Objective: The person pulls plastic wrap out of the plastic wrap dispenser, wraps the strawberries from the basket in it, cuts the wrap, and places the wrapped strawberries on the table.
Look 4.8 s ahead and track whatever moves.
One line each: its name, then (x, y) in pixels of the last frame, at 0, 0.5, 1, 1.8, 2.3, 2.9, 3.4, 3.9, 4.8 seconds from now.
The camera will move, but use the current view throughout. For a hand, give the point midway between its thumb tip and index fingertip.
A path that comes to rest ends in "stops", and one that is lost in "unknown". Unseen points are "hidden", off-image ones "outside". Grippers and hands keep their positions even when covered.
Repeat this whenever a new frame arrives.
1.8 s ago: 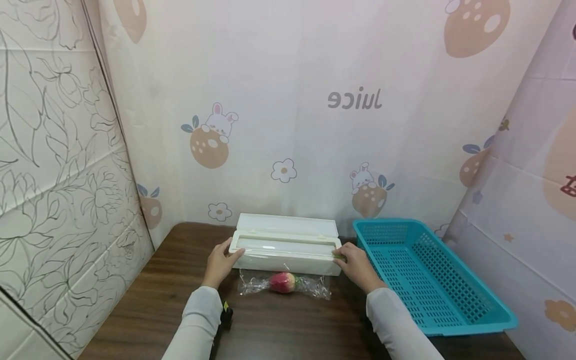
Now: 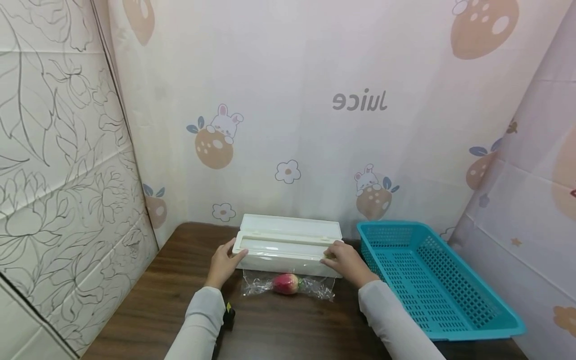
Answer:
small green cutter slider: hidden hidden hidden (320, 254) (318, 255) (313, 254) (312, 254) (310, 254) (306, 254)
right hand: (332, 261) (332, 261) (330, 261) (328, 260) (326, 259) (323, 257) (322, 257) (318, 257) (313, 256)

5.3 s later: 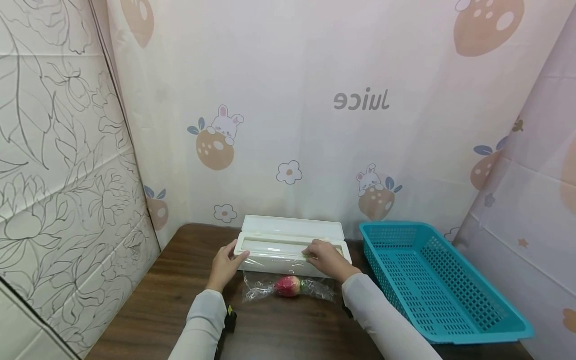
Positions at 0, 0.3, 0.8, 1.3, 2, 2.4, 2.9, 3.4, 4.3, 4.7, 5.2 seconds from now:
small green cutter slider: (305, 254) (303, 254) (300, 254) (298, 254) (296, 254) (295, 254) (292, 253) (288, 254) (283, 253) (281, 252) (278, 252)
right hand: (313, 259) (311, 259) (308, 256) (305, 255) (302, 259) (302, 259) (300, 258) (298, 256) (291, 254) (288, 254) (286, 257)

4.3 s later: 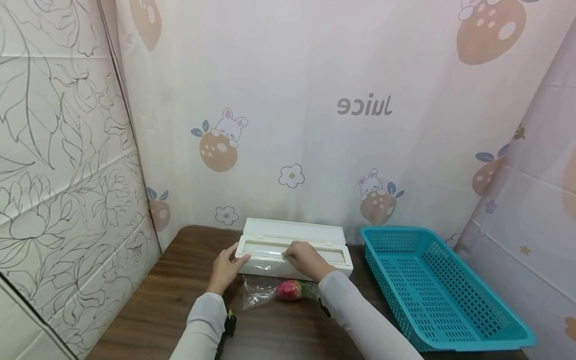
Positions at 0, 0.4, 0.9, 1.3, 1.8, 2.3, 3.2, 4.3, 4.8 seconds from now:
small green cutter slider: (284, 256) (282, 255) (280, 255) (275, 254) (273, 255) (272, 254) (265, 254) (263, 254) (260, 253)
right hand: (292, 257) (289, 257) (287, 260) (284, 258) (280, 257) (279, 256) (273, 256) stops

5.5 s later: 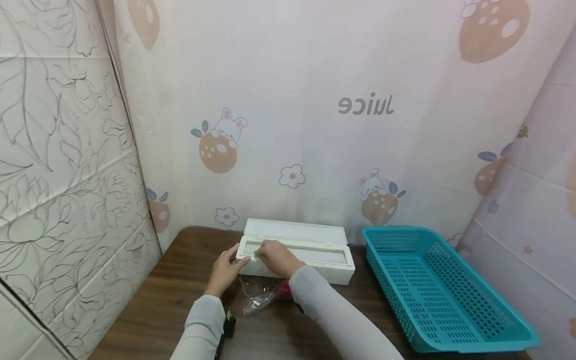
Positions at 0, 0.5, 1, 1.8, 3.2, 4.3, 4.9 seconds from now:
small green cutter slider: (256, 255) (253, 254) (250, 255) (247, 253) (243, 253) stops
left hand: (251, 251) (252, 251) (251, 252) (251, 252) (251, 252) (254, 255) (274, 271)
right hand: (264, 256) (261, 254) (257, 254) (254, 256) (252, 255) (315, 259) (318, 273)

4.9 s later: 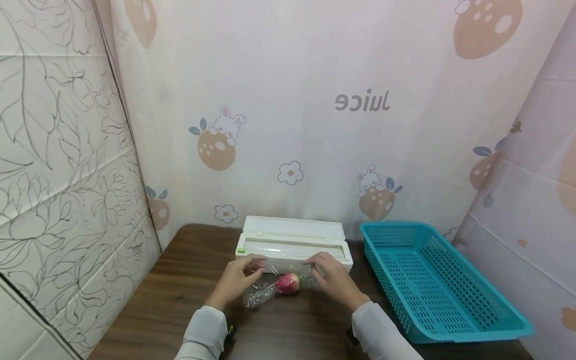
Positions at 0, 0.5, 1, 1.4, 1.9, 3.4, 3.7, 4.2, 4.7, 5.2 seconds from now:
red strawberry in clear plastic wrap: (288, 284) (288, 284) (288, 283) (288, 288) (292, 298) (297, 308) stops
left hand: (273, 267) (288, 281) (291, 285) (291, 287) (292, 297) (296, 306) (301, 313) (303, 313) (302, 309) (301, 306)
right hand: (316, 267) (308, 280) (301, 282) (300, 286) (302, 295) (309, 304) (310, 304) (309, 304) (312, 304) (312, 295)

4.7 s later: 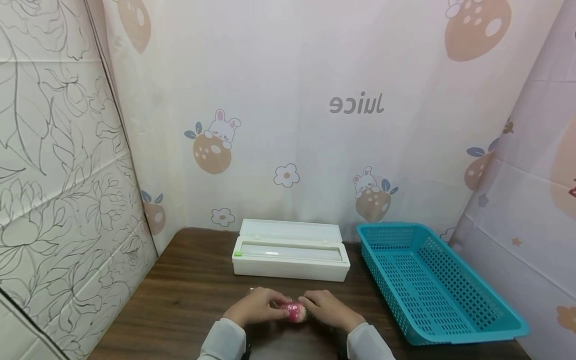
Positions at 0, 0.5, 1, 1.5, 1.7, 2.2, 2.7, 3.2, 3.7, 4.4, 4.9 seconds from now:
red strawberry in clear plastic wrap: (294, 312) (295, 309) (291, 309) (291, 306) (290, 304) (289, 300) (290, 300) (291, 298) (290, 300) (293, 279) (293, 268)
left hand: (299, 312) (298, 309) (298, 308) (295, 304) (293, 299) (290, 299) (295, 301) (299, 301) (299, 302) (301, 282) (302, 270)
right hand: (309, 307) (309, 297) (303, 308) (305, 307) (304, 305) (301, 302) (300, 299) (300, 295) (304, 300) (314, 276) (318, 270)

